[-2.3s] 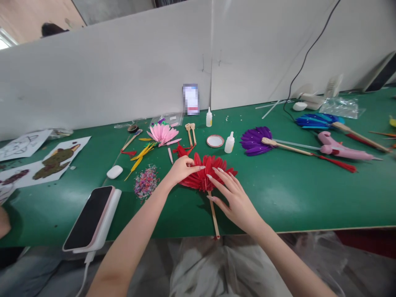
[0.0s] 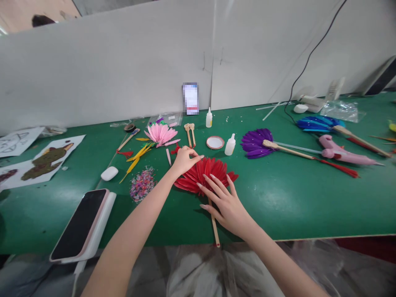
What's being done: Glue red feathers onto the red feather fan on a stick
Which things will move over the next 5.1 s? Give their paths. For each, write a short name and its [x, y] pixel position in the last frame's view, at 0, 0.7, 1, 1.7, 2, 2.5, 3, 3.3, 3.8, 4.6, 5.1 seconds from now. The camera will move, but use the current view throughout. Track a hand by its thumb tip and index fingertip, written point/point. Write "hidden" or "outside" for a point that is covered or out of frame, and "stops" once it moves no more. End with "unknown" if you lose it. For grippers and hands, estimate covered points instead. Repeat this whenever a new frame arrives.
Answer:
left hand: [202, 157]/[199, 160] [198, 157]/[191, 160] [202, 155]/[196, 157] [198, 149]/[199, 158] [202, 158]/[201, 161] [201, 156]/[201, 161] [196, 157]/[195, 163] [194, 158]/[193, 163] [193, 158]/[192, 163] [207, 158]/[204, 159] [206, 156]/[204, 158]

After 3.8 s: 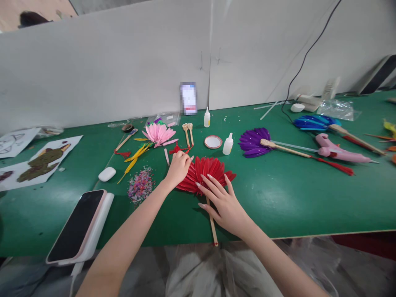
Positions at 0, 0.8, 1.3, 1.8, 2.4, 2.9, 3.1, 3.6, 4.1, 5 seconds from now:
left hand: [192, 158]/[190, 163] [205, 158]/[202, 159] [204, 156]/[202, 158] [205, 153]/[204, 155] [211, 158]/[208, 160] [211, 156]/[207, 158] [205, 149]/[207, 156] [194, 146]/[196, 151] [189, 148]/[191, 153] [180, 154]/[176, 146]

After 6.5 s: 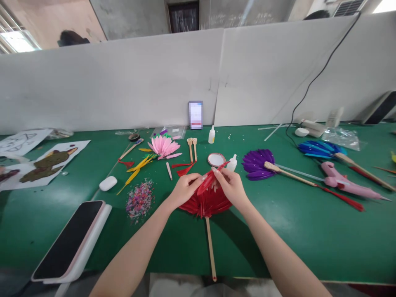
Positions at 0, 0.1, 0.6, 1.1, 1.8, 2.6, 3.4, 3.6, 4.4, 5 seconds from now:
small bunch of red feathers: [208, 180] [207, 180] [204, 183] [205, 186] [209, 192] [202, 180] [206, 186] [205, 186] [208, 190] [212, 192]
left hand: [206, 177]/[207, 187] [204, 176]/[205, 185] [200, 173]/[199, 182] [206, 179]/[204, 184] [212, 183]/[204, 195] [203, 173]/[199, 185] [208, 177]/[203, 190] [208, 177]/[203, 189] [209, 182]/[206, 193] [206, 179]/[202, 188]
right hand: [212, 171]/[217, 183] [212, 171]/[218, 184] [212, 172]/[214, 186] [209, 172]/[212, 190] [215, 173]/[219, 193] [231, 164]/[231, 187] [220, 181]/[229, 187] [220, 184]/[230, 187] [216, 170]/[215, 180] [216, 171]/[220, 184]

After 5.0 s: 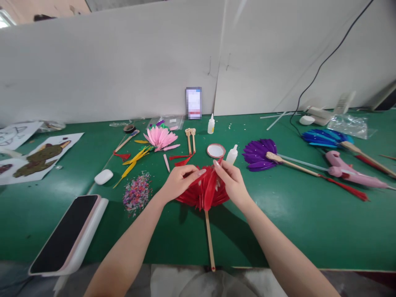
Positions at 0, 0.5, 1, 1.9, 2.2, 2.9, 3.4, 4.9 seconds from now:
small bunch of red feathers: [210, 185] [209, 186] [205, 170] [205, 171] [206, 172] [205, 171] [207, 170] [207, 174]
left hand: [204, 172]/[200, 181] [176, 153]/[175, 161] [206, 176]/[206, 175] [207, 178]/[202, 182] [208, 180]/[202, 183] [205, 178]/[204, 181] [206, 178]/[204, 182] [210, 182]/[205, 187]
right hand: [215, 163]/[219, 176] [215, 163]/[215, 175] [210, 166]/[209, 169] [213, 164]/[209, 169] [216, 162]/[213, 173] [214, 162]/[210, 169] [217, 159]/[211, 167] [220, 162]/[217, 165]

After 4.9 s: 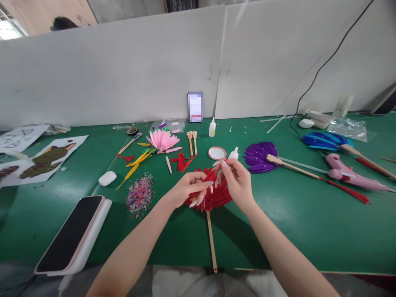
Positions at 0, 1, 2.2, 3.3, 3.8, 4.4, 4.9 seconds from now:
small bunch of red feathers: [209, 176] [159, 170] [160, 172] stops
left hand: [212, 183]/[207, 189] [164, 174]/[175, 187] [166, 180]/[170, 195] [171, 175]/[171, 192] [172, 175]/[173, 192] [169, 176]/[173, 190] [167, 177]/[172, 192]
right hand: [222, 164]/[219, 168] [157, 161]/[148, 142] [162, 163]/[156, 156] [168, 159]/[160, 154] [172, 154]/[163, 154] [170, 157]/[163, 151] [169, 153]/[164, 150]

